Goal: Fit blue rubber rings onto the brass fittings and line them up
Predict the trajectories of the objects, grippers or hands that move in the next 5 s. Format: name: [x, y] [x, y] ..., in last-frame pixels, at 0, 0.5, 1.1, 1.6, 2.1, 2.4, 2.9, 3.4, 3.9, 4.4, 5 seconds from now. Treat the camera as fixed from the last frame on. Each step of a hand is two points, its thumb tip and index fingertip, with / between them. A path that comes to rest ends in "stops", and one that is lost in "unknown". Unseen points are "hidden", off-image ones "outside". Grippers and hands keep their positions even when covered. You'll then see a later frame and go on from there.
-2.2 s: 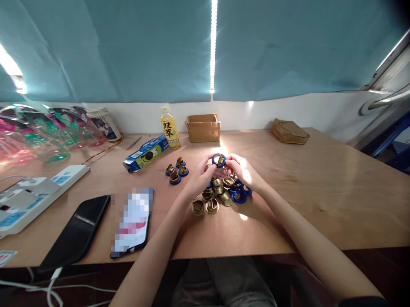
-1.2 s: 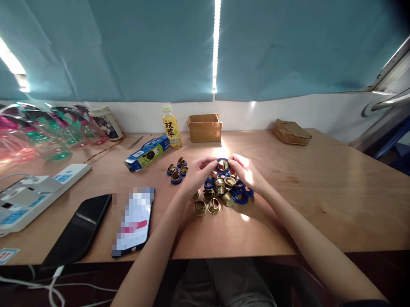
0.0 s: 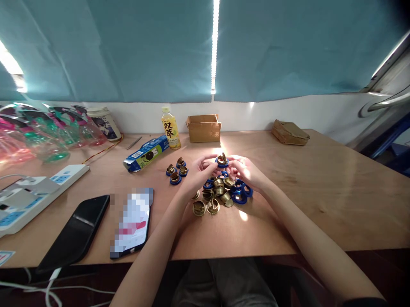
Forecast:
brass fitting with blue ring: [222, 160] [222, 160] [219, 160] [207, 158] [211, 160] [214, 161] stops
left hand: [220, 163]/[220, 156] [221, 165]/[222, 155] [217, 158]/[221, 154] [214, 154]/[207, 153] [219, 158]/[210, 154] [221, 160]/[213, 155] [222, 162]/[213, 156] [224, 163]/[216, 156] [223, 163]/[215, 156] [224, 164]/[215, 157] [227, 171]/[220, 158]
right hand: [226, 164]/[222, 166] [227, 163]/[220, 161] [225, 164]/[223, 161] [243, 161]/[241, 161] [236, 164]/[239, 162] [236, 164]/[239, 163] [236, 163]/[238, 164] [235, 164]/[239, 166] [235, 165]/[238, 166] [235, 164]/[240, 166] [237, 154]/[240, 158]

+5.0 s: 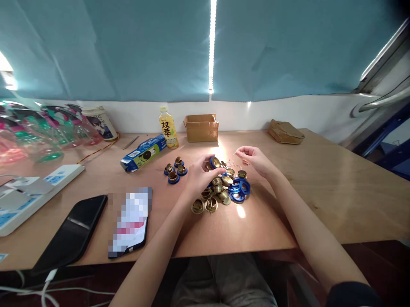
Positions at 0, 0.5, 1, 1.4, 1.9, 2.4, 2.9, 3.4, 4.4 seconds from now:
thin metal pin: [233, 156] [225, 158] [222, 162] hidden hidden hidden hidden hidden hidden
right hand: [235, 153]/[237, 157] [225, 156]/[232, 165] [223, 164]/[223, 166] [221, 167]/[224, 172] [222, 164]/[224, 169] [222, 163]/[230, 172] [220, 166]/[228, 173] [220, 161]/[234, 171] [222, 162]/[231, 170]

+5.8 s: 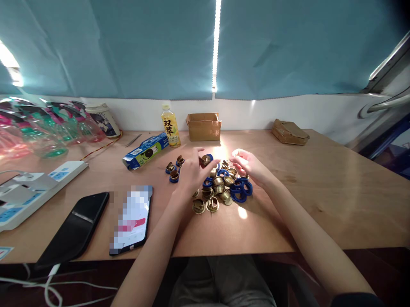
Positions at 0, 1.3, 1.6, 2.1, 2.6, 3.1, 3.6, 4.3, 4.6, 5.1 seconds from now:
brass fitting with blue ring: [206, 159] hidden [192, 162] stops
round brass fitting: [232, 171] [232, 171] [232, 172] [225, 161] [218, 151] [216, 149] [217, 150] [213, 149] [215, 151] [217, 155]
thin metal pin: hidden hidden hidden hidden hidden hidden [232, 163] [233, 151] [228, 153] [230, 156]
right hand: [229, 159]/[235, 161] [239, 160]/[237, 162] [231, 171]/[234, 173] [227, 158]/[230, 162] [235, 163]/[239, 162] [230, 164]/[234, 162] [231, 163]/[236, 161] [238, 148]/[239, 153] [236, 152]/[240, 156] [228, 154]/[239, 158]

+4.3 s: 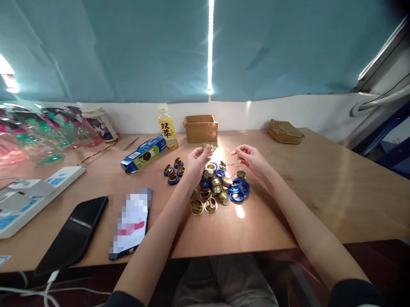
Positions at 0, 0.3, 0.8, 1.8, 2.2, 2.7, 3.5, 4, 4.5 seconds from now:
round brass fitting: [210, 150] [212, 153] [214, 156] [218, 164] [224, 160] [224, 160] [222, 159] [222, 158] [219, 156]
left hand: [211, 146]/[209, 150] [210, 145]/[210, 148] [230, 159]/[228, 168] [223, 151]/[226, 160] [226, 155]/[223, 152] [227, 158]/[221, 152] [221, 152]/[220, 151] [221, 152]/[219, 151] [217, 149]/[219, 151]
right hand: [234, 148]/[236, 154] [233, 153]/[237, 156] [225, 155]/[235, 158] [231, 154]/[231, 152] [231, 157]/[232, 158] [229, 157]/[228, 159] [224, 160]/[229, 163] [224, 159]/[227, 163] [225, 154]/[228, 156]

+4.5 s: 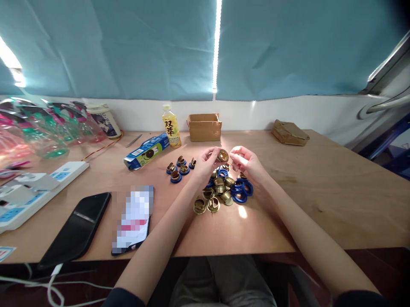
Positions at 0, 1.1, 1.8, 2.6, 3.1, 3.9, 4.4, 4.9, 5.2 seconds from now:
blue rubber ring: [248, 188] hidden [247, 187] [245, 173] [235, 153] [226, 156] [224, 155] [227, 157] [226, 160]
left hand: [222, 148]/[223, 151] [226, 151]/[226, 151] [231, 161]/[227, 152] [233, 159]/[228, 153] [234, 164]/[230, 158] [228, 162]/[232, 152] [223, 154]/[230, 152] [225, 156]/[227, 156] [224, 155]/[225, 159]
right hand: [229, 154]/[232, 155] [227, 158]/[227, 162] [249, 189]/[247, 181] [248, 174]/[249, 170] [234, 152]/[238, 157] [227, 163]/[229, 151] [233, 152]/[230, 151] [232, 156]/[229, 159] [231, 158]/[231, 163]

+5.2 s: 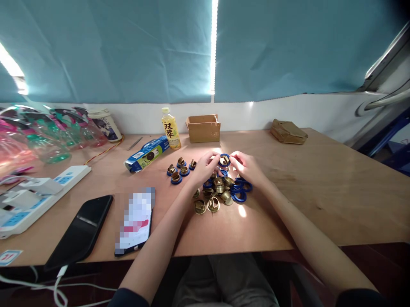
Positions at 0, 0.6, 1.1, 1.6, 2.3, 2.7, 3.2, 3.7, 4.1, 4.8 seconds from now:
round brass fitting: [224, 159] [226, 159] [226, 157] [226, 155] [221, 157] [202, 148] [188, 151] [200, 160] [196, 160] [189, 159]
blue rubber ring: [224, 160] [226, 160] [225, 159] [225, 158] [221, 156] [202, 148] [190, 150] [201, 161] [197, 161] [189, 161]
left hand: [223, 156]/[224, 159] [224, 156]/[226, 157] [228, 165]/[228, 153] [225, 160]/[227, 152] [228, 158]/[227, 151] [208, 151]/[201, 143] [196, 154]/[191, 149] [205, 158]/[204, 153] unknown
right hand: [229, 158]/[229, 163] [230, 157]/[232, 166] [228, 157]/[233, 166] [229, 157]/[232, 165] [229, 159]/[225, 156] [231, 162]/[227, 157] [229, 165]/[226, 164] [230, 165]/[227, 165] [233, 164]/[230, 165] [235, 166]/[225, 160]

